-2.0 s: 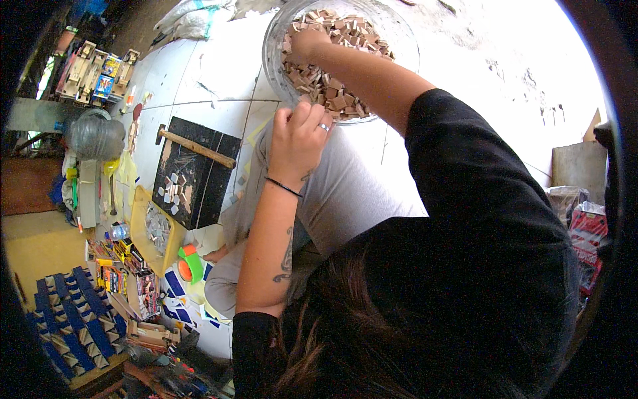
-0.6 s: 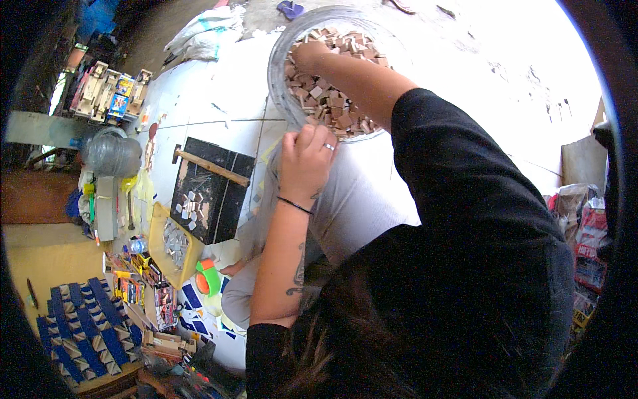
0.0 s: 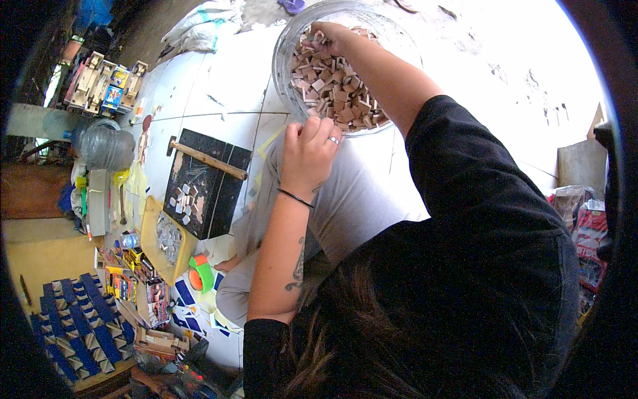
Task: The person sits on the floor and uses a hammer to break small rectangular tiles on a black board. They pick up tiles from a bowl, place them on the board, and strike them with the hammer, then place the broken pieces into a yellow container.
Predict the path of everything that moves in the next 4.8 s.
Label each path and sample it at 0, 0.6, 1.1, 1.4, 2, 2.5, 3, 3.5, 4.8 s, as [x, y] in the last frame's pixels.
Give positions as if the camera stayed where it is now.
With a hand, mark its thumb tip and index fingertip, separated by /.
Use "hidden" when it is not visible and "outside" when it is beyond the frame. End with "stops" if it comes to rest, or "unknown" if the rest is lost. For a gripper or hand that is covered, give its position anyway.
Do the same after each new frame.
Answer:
clear plastic tub of brown tiles: [346, 68] [344, 68] [347, 68] [347, 69] [314, 35] [300, 40] [299, 44] [260, 60] [260, 60]
left hand: [338, 139]/[334, 135] [338, 138]/[334, 133] [339, 141]/[335, 130] [340, 140]/[336, 131] [256, 150]/[237, 129] [279, 252]/[266, 240] [291, 256]/[278, 244] stops
right hand: [307, 28]/[308, 34] [311, 92]/[309, 84] [366, 113]/[354, 105] [389, 113]/[395, 102] outside outside outside [241, 8]/outside [194, 49]/[209, 32]

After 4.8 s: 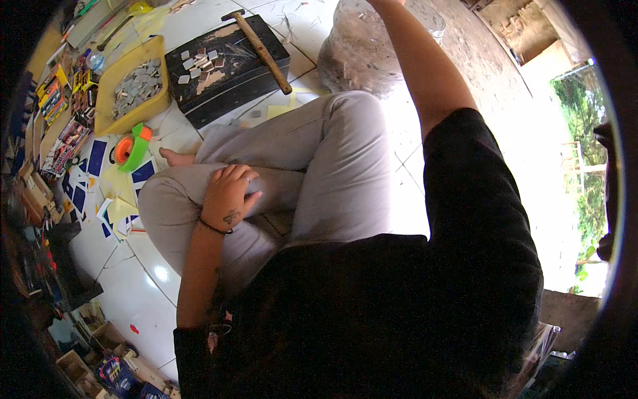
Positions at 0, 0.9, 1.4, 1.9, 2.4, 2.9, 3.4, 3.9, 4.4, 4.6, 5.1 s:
wooden-handled hammer: [261, 50] [261, 50] [261, 50] [261, 50] [261, 50] [261, 50] [261, 50] [261, 50] [263, 49] [266, 40] [254, 65]
handful of small brown and grey tiles: hidden [257, 46] [210, 48] stops
small grey square tile: [183, 79] [183, 79] [183, 79] [180, 78] [207, 78] [209, 77] [209, 77] hidden hidden hidden hidden
thin metal nail: hidden hidden hidden hidden [252, 43] [214, 67] stops
left hand: [256, 193]/[254, 175] [247, 158]/[238, 141] [186, 87]/[173, 84] [189, 82]/[184, 75] [216, 83]/[211, 77] [216, 82]/[210, 77] [216, 81]/[210, 78] [215, 76]/[212, 76] stops
right hand: outside [261, 36]/[253, 41] [220, 42]/[218, 41] [247, 54]/[253, 50] [248, 44]/[246, 44] [218, 63]/[219, 61] [214, 67]/[215, 63] [238, 54]/[244, 35] [265, 55]/[279, 48] [271, 49]/[279, 45] [301, 94]/[287, 72]

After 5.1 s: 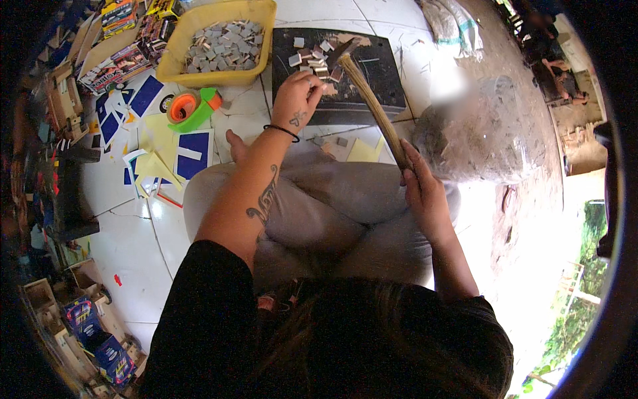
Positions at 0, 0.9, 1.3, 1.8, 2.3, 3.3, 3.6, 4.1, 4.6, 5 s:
wooden-handled hammer: [375, 108] [371, 115] [390, 97] [389, 77] stops
small grey square tile: hidden hidden hidden [329, 100] [326, 106] [321, 101] [318, 98] [313, 91] [307, 83] [307, 83]
thin metal nail: [325, 84] [325, 84] [323, 84] [332, 81] [329, 81] [335, 75] [340, 73] [335, 79] [345, 82] [347, 84]
left hand: [324, 87]/[317, 88] [323, 87]/[317, 87] [323, 87]/[317, 89] [333, 86]/[327, 88] [332, 93]/[327, 92] [324, 84]/[320, 82] [325, 76]/[321, 70] [337, 87]/[334, 87] [343, 89]/[341, 94] [345, 90]/[343, 98]
right hand: [408, 170]/[406, 140] [410, 189]/[409, 154] [415, 177]/[421, 144] [394, 105]/[401, 88] [335, 83]/[334, 79] [348, 70]/[343, 71] [348, 70]/[345, 72] [345, 77]/[342, 78] [353, 75]/[347, 79] [353, 77]/[349, 86]

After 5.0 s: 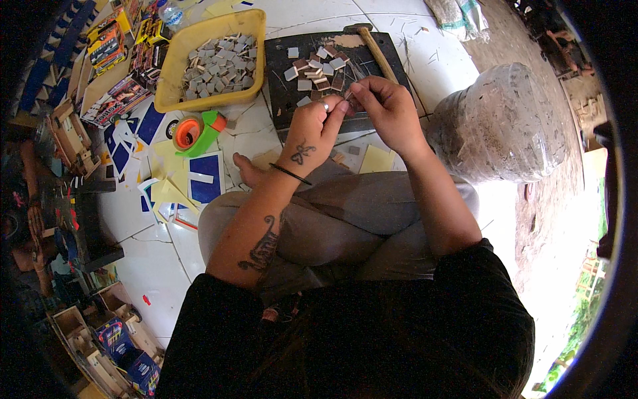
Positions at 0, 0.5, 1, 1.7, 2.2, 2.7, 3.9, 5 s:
small grey square tile: [304, 101] [304, 101] [304, 101] [304, 101] [304, 101] [304, 102] hidden [324, 101]
thin metal nail: [348, 96] [349, 97] [352, 98] [352, 98] [347, 94] [358, 86] [340, 90] [353, 76]
left hand: [346, 103]/[346, 110] [346, 108]/[345, 110] [347, 108]/[346, 115] [346, 110]/[345, 119] [341, 101]/[340, 110] [306, 107]/[297, 96] [325, 116]/[316, 107] [325, 105]/[320, 98]
right hand: [353, 87]/[351, 96] [357, 89]/[357, 96] [356, 88]/[355, 105] [357, 89]/[353, 103] [355, 85]/[354, 95] [364, 80]/[362, 83] [352, 84]/[353, 84] [357, 79]/[359, 80]

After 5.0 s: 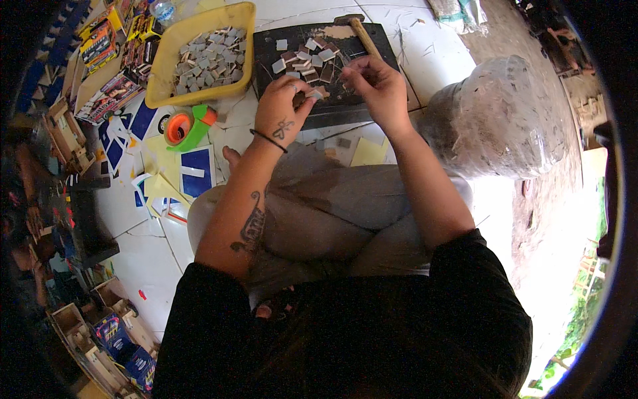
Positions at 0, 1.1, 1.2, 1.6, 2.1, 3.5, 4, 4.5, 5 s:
wooden-handled hammer: [384, 70] [384, 70] [384, 70] [384, 70] [410, 81] [381, 117] [384, 111] [387, 111] [398, 80]
thin metal nail: [342, 68] [320, 87] [321, 87] [324, 82] [326, 82] [326, 81] hidden hidden hidden
left hand: [314, 98]/[309, 90] [320, 98]/[315, 91] [318, 97]/[315, 90] [325, 90]/[320, 88] stops
right hand: [346, 71]/[348, 71] [326, 87]/[328, 83] [325, 87]/[327, 82] [358, 86]/[371, 65] [414, 120]/[415, 98] [422, 183]/[419, 147] [423, 188]/[417, 150] [419, 190]/[418, 150] [424, 142]/[424, 107]

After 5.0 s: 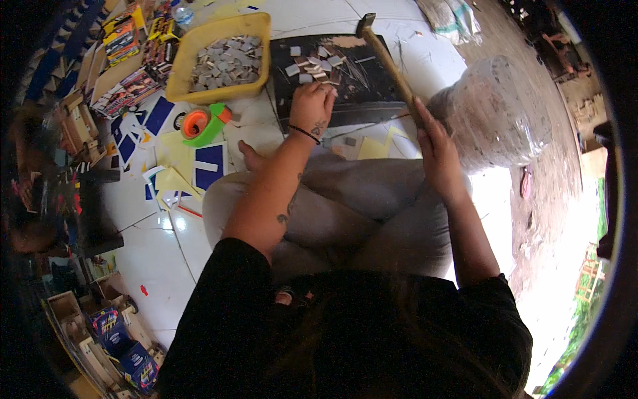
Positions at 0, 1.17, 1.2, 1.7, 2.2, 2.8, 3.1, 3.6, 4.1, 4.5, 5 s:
wooden-handled hammer: [396, 76] [386, 77] [386, 77] [386, 77] [386, 77] [386, 77] [390, 74] [370, 97] [371, 101] [371, 92] [369, 99]
thin metal nail: hidden [366, 76] [367, 76] [330, 82] [325, 85] [328, 84] [327, 85] [328, 85] [328, 85] hidden hidden
left hand: [333, 90]/[329, 89] [323, 98]/[318, 91] [323, 100]/[319, 93] [324, 97]/[320, 92] [327, 96]/[317, 90] [326, 87]/[322, 84] stops
right hand: [422, 133]/[420, 101] [366, 73]/[368, 71] [366, 74]/[367, 72] [334, 80]/[338, 78] [329, 83]/[333, 79] [342, 81]/[347, 67] [397, 96]/[403, 80] [419, 161]/[412, 129] [420, 160]/[411, 129] [418, 161]/[413, 125] [417, 165]/[408, 131]

